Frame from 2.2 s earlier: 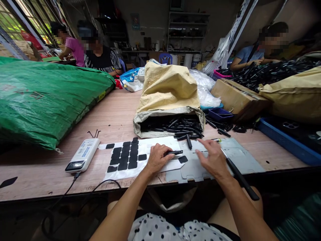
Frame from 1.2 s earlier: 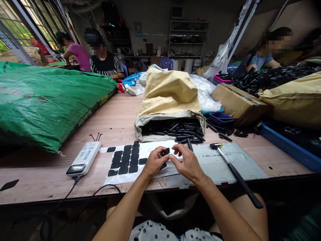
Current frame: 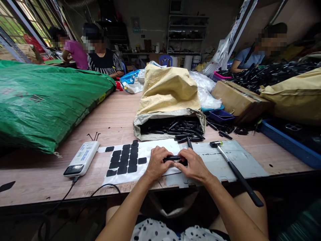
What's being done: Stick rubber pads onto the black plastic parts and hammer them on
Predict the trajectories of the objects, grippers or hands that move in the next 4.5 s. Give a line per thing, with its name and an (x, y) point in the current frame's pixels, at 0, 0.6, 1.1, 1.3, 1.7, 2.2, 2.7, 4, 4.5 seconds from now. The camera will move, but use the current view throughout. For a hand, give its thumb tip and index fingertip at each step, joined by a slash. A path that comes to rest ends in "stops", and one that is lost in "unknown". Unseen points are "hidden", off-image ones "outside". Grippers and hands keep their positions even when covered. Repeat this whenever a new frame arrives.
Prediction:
black plastic part: (190, 143) (190, 143) (190, 143) (190, 143) (190, 143) (190, 143) (190, 143) (190, 145) (181, 153)
left hand: (173, 160)/(174, 157) (174, 159)/(176, 157) (169, 158)/(172, 157) (167, 156)/(171, 154) (169, 156)/(172, 153) (170, 158)/(173, 156) (168, 158)/(171, 158) (175, 206)/(179, 206) (182, 155)/(181, 145)
right hand: (176, 163)/(180, 161) (178, 159)/(179, 157) (173, 155)/(177, 162) (172, 154)/(176, 161) (174, 161)/(176, 159) (173, 161)/(176, 160) (174, 156)/(178, 162) (191, 150)/(192, 150) (208, 151)/(211, 144)

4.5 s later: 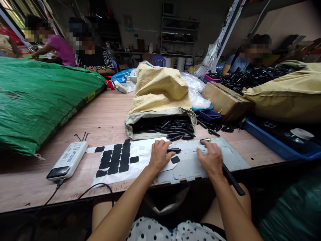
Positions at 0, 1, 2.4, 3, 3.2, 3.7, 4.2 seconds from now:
small mallet with black handle: (224, 167) (188, 178) (224, 164) stops
black plastic part: (173, 151) (163, 157) (166, 154) stops
left hand: (174, 152)/(172, 143) (167, 161)/(167, 157) (164, 156)/(166, 155) (164, 154)/(166, 156) (164, 154)/(165, 160) stops
right hand: (198, 148)/(200, 141) (176, 162)/(171, 154) (170, 157)/(171, 158) (168, 158)/(171, 160) (168, 159)/(170, 158) (168, 157)/(172, 161) (167, 157)/(172, 163)

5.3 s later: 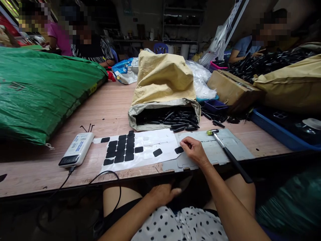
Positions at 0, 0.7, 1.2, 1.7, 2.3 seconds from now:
yellow woven sack: (165, 85) (165, 85) (165, 85) (168, 77) (165, 81)
left hand: (181, 198)/(178, 184) (177, 200)/(183, 190) (171, 126)/(169, 114) (157, 83)/(156, 86) (153, 104)/(146, 91)

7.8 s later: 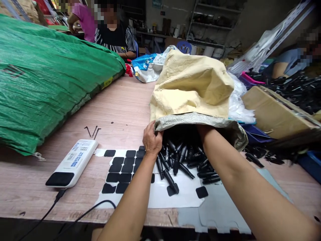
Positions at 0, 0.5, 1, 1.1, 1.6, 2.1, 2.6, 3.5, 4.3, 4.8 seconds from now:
small mallet with black handle: hidden hidden (276, 218) (276, 218) (276, 218) (279, 220) (273, 217) outside outside outside
black plastic part: hidden hidden hidden hidden (221, 196) (221, 196) (220, 197) (197, 199) (194, 200) (198, 201)
yellow woven sack: (193, 94) (193, 93) (198, 93) (199, 94) (205, 96) stops
left hand: (160, 127)/(158, 121) (161, 127)/(158, 121) (160, 126)/(158, 122) (159, 126)/(159, 122) (162, 136)/(149, 126) (175, 180)/(168, 161) (225, 206)/(221, 197) (200, 208)/(201, 201) stops

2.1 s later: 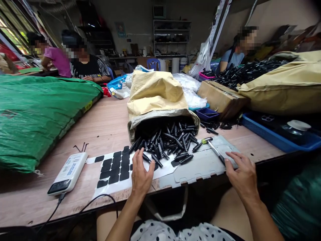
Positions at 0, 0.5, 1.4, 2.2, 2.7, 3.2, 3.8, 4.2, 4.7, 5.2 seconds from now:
small mallet with black handle: (224, 162) (225, 163) (206, 194) (199, 200) (212, 185) (230, 174) stops
black plastic part: (186, 160) (185, 161) (171, 168) (170, 171) (173, 170) (171, 166) (174, 169) stops
left hand: (151, 160)/(144, 147) (187, 165)/(185, 159) (173, 173)/(172, 168) (174, 174)/(175, 169) (173, 173)/(173, 168) (172, 168)/(173, 166) (173, 171)/(175, 169) (171, 172)/(173, 171) (170, 170)/(173, 171) (172, 173)/(174, 169)
right hand: (226, 158)/(225, 153) (219, 159)/(221, 154) (198, 190)/(196, 172) (195, 195)/(187, 177) (207, 183)/(202, 167) (228, 170)/(227, 159) (178, 170)/(176, 169) (176, 171)/(175, 174) (174, 175)/(174, 172) (177, 172)/(175, 173)

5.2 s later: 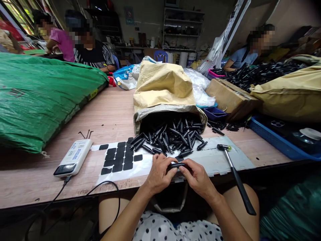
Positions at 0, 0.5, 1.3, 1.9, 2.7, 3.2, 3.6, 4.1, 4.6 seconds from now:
black plastic part: hidden hidden hidden hidden (137, 139) (136, 139) (135, 139) (175, 161) (174, 162)
left hand: (176, 168)/(179, 165) (176, 168)/(178, 167) (176, 168)/(178, 169) (176, 171)/(178, 171) (173, 205)/(176, 201) (136, 138)/(136, 135) (135, 137)/(134, 138) (173, 162)/(173, 161) (173, 166)/(172, 162)
right hand: (181, 167)/(180, 169) (181, 167)/(180, 170) (179, 167)/(181, 173) (180, 168)/(181, 175) (186, 165)/(182, 167) (185, 165)/(181, 168) (185, 165)/(181, 167) (211, 158)/(209, 155) (233, 161)/(235, 160)

